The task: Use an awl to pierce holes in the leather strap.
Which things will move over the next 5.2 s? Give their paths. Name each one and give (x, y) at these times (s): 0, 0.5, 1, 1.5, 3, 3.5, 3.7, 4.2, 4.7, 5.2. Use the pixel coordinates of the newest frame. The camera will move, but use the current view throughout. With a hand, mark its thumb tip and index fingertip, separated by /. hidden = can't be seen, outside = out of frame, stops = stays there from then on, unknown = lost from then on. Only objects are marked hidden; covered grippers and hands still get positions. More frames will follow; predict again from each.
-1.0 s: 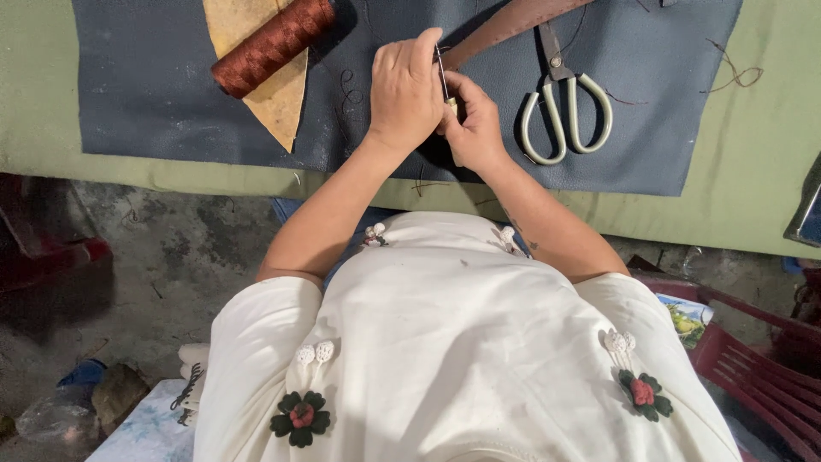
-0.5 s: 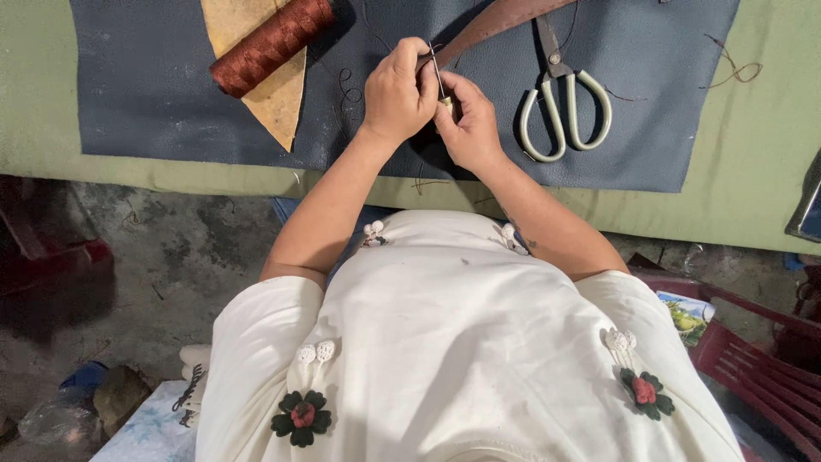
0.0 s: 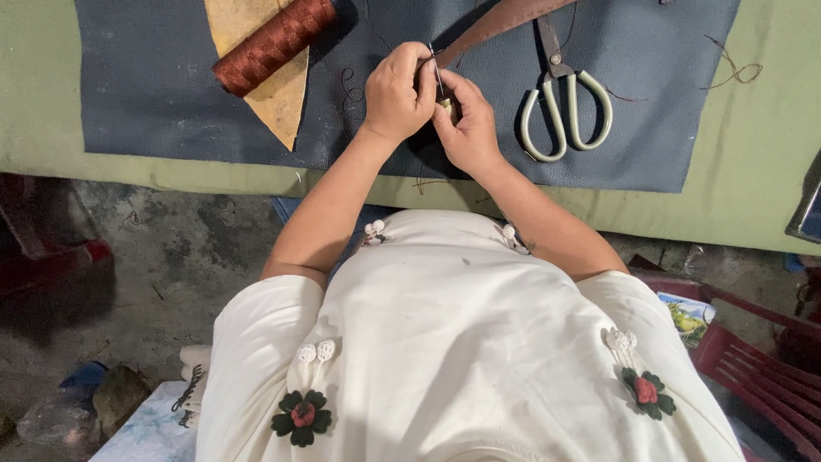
wooden-handled awl: (446, 107) (444, 108) (447, 112) (448, 115) (450, 113) (449, 113) (444, 113) (446, 115) (441, 127) (459, 120)
brown leather strap: (490, 24) (487, 31) (480, 31) (494, 31) (491, 25) (489, 28) (484, 31) (478, 30) (473, 35) (484, 34)
left hand: (425, 64)/(427, 62) (419, 57)/(421, 64) (412, 44)/(419, 37) (418, 48)/(447, 40) (425, 66)/(426, 62) (424, 62)/(424, 66) (413, 58)/(416, 62) (413, 56)/(415, 63) (408, 55)/(409, 63) (417, 60)/(420, 70)
right hand: (432, 103)/(435, 72) (428, 110)/(433, 66) (435, 115)/(435, 74) (435, 118)/(437, 80) (434, 114)/(435, 73) (432, 115)/(434, 73) (427, 113)/(429, 74) (435, 117)/(434, 74) (430, 112)/(418, 86) (700, 79)/(764, 52)

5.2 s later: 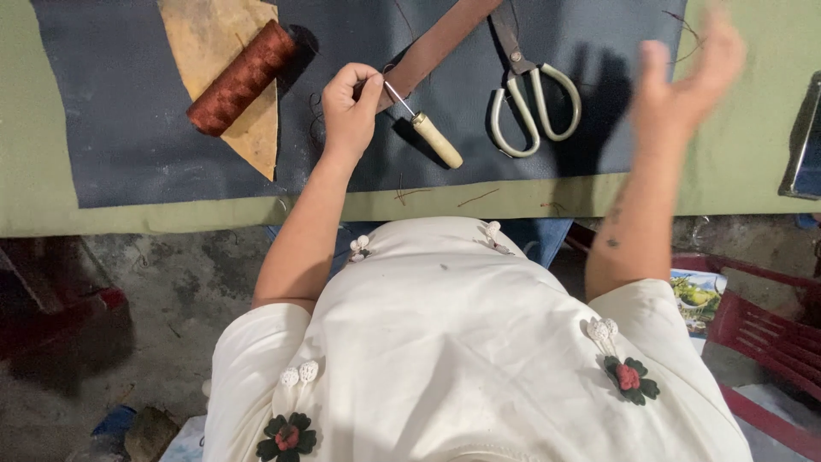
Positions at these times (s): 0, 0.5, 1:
right hand: (657, 55)/(712, 21) (791, 137)/outside (783, 126)/outside

